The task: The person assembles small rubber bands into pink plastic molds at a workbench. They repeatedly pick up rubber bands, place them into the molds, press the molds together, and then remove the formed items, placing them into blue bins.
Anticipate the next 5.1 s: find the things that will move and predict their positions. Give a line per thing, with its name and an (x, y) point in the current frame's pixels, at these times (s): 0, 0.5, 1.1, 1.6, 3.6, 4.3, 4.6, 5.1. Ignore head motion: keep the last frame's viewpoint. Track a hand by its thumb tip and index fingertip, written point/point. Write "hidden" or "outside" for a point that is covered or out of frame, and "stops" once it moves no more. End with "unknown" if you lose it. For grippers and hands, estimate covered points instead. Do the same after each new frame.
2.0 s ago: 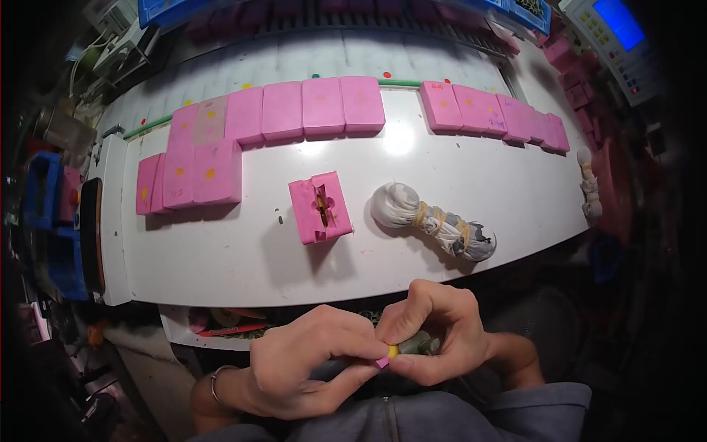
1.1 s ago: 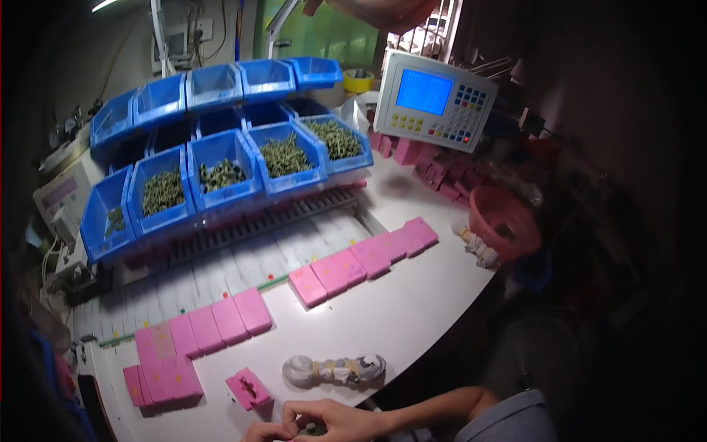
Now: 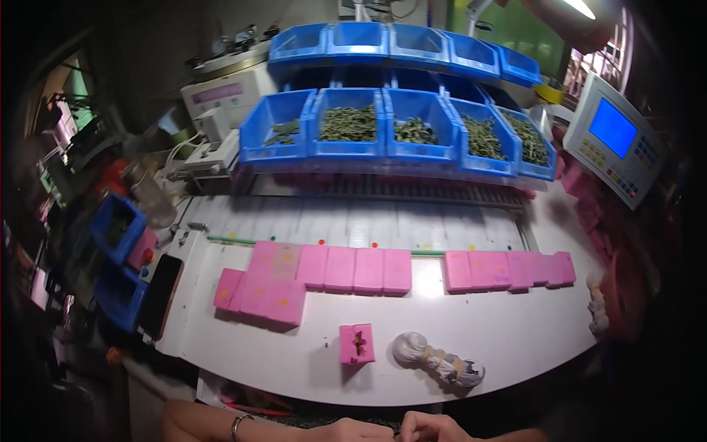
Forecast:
pink and yellow mold core: hidden outside (334, 407) (351, 427) (282, 377) (309, 392) (325, 395) (338, 421)
large green wax ring: hidden hidden (399, 400) (389, 410) (348, 182) (346, 375) (358, 378) (369, 391)
left hand: outside outside (361, 412)/(357, 394) (375, 417)/(385, 404) (297, 363)/(304, 353) (354, 394)/(334, 347) (371, 399)/(353, 358) (368, 404)/(364, 393)
right hand: outside (421, 427)/(421, 419) (432, 353)/(370, 372) (390, 422)/(400, 387) (370, 202)/(352, 193) (381, 401)/(364, 387) (374, 397)/(366, 376) (385, 383)/(376, 370)

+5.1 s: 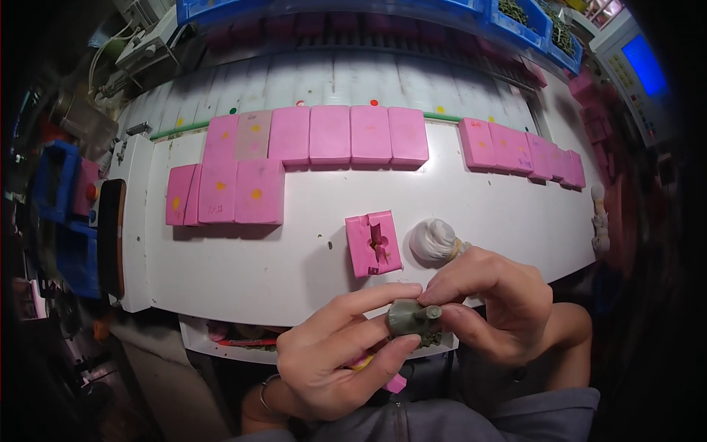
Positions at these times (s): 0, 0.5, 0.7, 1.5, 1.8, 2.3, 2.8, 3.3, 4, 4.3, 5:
pink rubber mold: (373, 243) (373, 243) (373, 243) (373, 243) (373, 243) (373, 243) (360, 243) (374, 261) stops
pink and yellow mold core: (370, 367) (379, 376) (377, 377) (383, 303) (419, 288) (447, 235) (435, 228) (406, 291) (400, 253) stops
white cloth powder pouch tied with rubber bands: (444, 245) (444, 245) (444, 245) (444, 245) (444, 245) (444, 245) (444, 245) (444, 245) (444, 245) (455, 231) (426, 246)
left hand: (409, 337)/(402, 322) (395, 343)/(412, 330) (400, 342)/(414, 333) (379, 317)/(384, 276) (411, 304)/(411, 261) (345, 294)/(343, 262) (366, 237)/(350, 204) (369, 251)/(361, 220) (396, 296)/(375, 236) (396, 299)/(361, 224) (397, 299)/(365, 217)
right hand: (434, 306)/(428, 291) (440, 327)/(440, 313) (436, 323)/(436, 309) (396, 336)/(401, 301) (421, 307)/(423, 264) (440, 263)/(440, 220) (426, 252)/(448, 222) (399, 291)/(407, 256) (373, 205)/(378, 207) (470, 261)/(455, 211) (424, 285)/(387, 259)

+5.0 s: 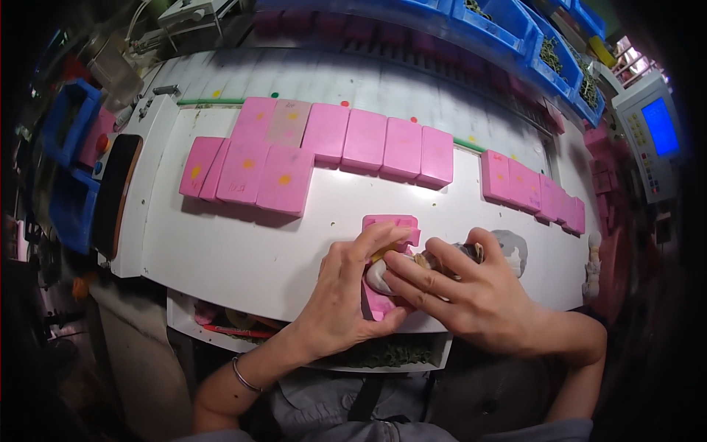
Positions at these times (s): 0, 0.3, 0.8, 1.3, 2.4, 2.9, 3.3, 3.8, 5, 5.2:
pink rubber mold: (387, 271) (387, 267) (392, 268) (391, 267) (394, 272) (390, 271) (388, 272) (367, 271) (385, 264) (378, 272)
pink and yellow mold core: (415, 266) (415, 266) (415, 266) (415, 266) (451, 268) (477, 233) (486, 243) (406, 260) hidden hidden
white cloth powder pouch tied with rubber bands: (442, 262) (440, 260) (452, 240) (505, 248) stops
left hand: (401, 310)/(389, 224) (401, 307)/(384, 213) (405, 296)/(380, 202) (395, 284)/(403, 224) (409, 286)/(399, 230) (378, 297)/(395, 234) (379, 298)/(391, 234) (378, 299)/(372, 234) (389, 275)/(378, 232) (369, 290)/(375, 243)
right hand: (431, 299)/(402, 269) (424, 300)/(395, 274) (434, 268)/(409, 245) (443, 275)/(445, 242) (445, 299)/(434, 264) (462, 248)/(481, 209) (467, 265)/(485, 221) (392, 295)/(444, 183) (385, 295)/(382, 241) (402, 298)/(397, 237)

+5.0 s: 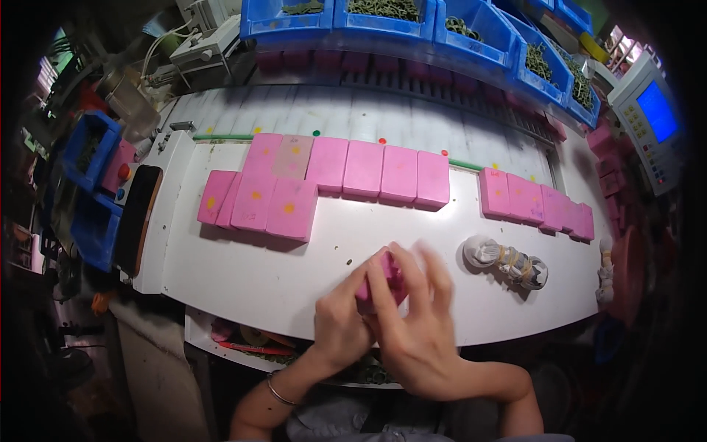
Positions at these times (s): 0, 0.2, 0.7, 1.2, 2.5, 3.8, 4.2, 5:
pink rubber mold: (382, 282) (378, 289) (377, 277) (360, 280) (204, 93) hidden hidden hidden
pink rubber mold: (292, 208) (292, 208) (292, 208) (292, 208) (292, 208) (389, 287) (395, 282) (365, 282)
left hand: (390, 293)/(377, 253) (371, 307)/(375, 263) (374, 304)/(371, 256) (310, 235)/(378, 250) (209, 93)/(195, 93) (375, 309)/(389, 251) (389, 304)/(386, 249) (372, 311)/(362, 250)
right hand: (384, 311)/(376, 260) (401, 313)/(390, 256) (387, 298)/(390, 258) (375, 285)/(383, 220) (380, 257)/(366, 242) (382, 311)/(388, 300) (406, 299)/(398, 270) (390, 306)/(388, 255)

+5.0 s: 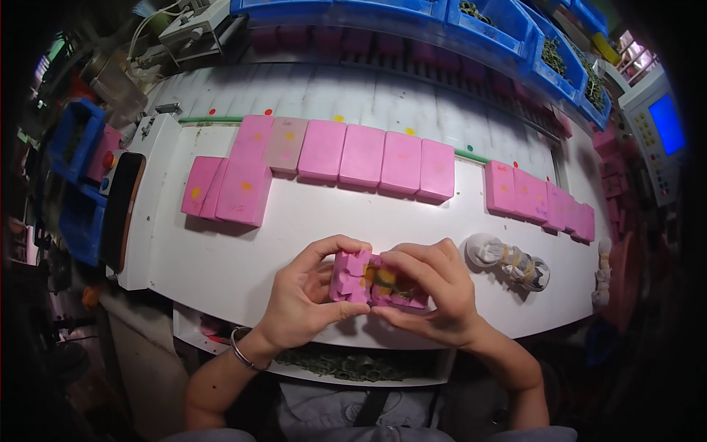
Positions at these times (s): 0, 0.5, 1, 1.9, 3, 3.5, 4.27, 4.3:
pink rubber mold: (362, 281) (361, 277) (390, 261) stops
pink and yellow mold core: (384, 287) (396, 296) (388, 329) (410, 335) (411, 371) (349, 327) (358, 354) (358, 354)
small pink and yellow core plug: hidden (407, 281) (423, 325) (444, 284) stops
small green wax ring: (387, 277) (403, 290) (405, 323) (427, 336) (432, 365) (447, 344) (390, 347) (390, 347)
left hand: (369, 311)/(360, 244) (368, 309)/(361, 241) (374, 341)/(396, 303) (402, 349)/(413, 320) (399, 376)/(417, 356) (349, 331)/(345, 310) (404, 364)/(404, 324) (405, 365)/(406, 325)
right hand: (388, 305)/(389, 252) (390, 302)/(406, 261) (402, 340)/(415, 311) (424, 344)/(417, 309) (406, 373)/(433, 359) (432, 353)/(452, 346) (412, 351)/(420, 336) (414, 351)/(421, 336)

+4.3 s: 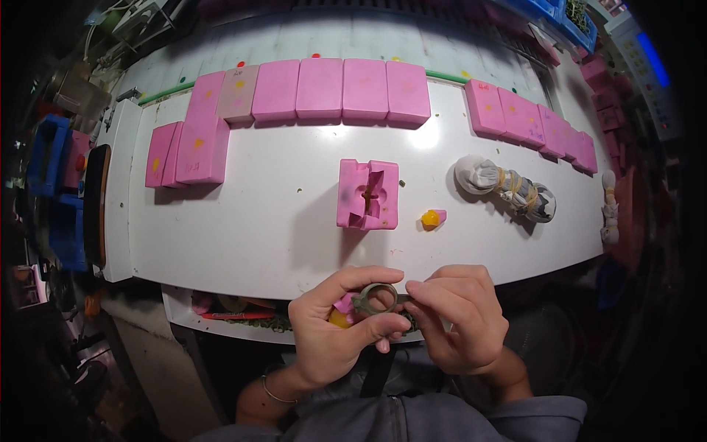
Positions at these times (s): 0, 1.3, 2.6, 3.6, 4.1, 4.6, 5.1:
pink and yellow mold core: (342, 312) (341, 324) hidden (391, 280) (413, 277) (487, 193) (416, 302)
small pink and yellow core plug: (433, 219) (433, 219) (433, 219) (423, 274) (430, 263) (502, 171) (420, 280)
small green wax ring: (379, 299) (399, 294) hidden hidden hidden hidden hidden
left hand: (399, 320)/(394, 271) (394, 305)/(396, 258) (347, 259)/(345, 253) (393, 288)/(395, 251) (411, 279)/(421, 262) (414, 236)/(422, 220) (389, 252)/(403, 226)
right hand: (409, 302)/(412, 282) (419, 304)/(423, 278) outside (435, 283)/(432, 264) (442, 271)/(440, 239) (481, 209)/(510, 165) (482, 195)/(483, 169)

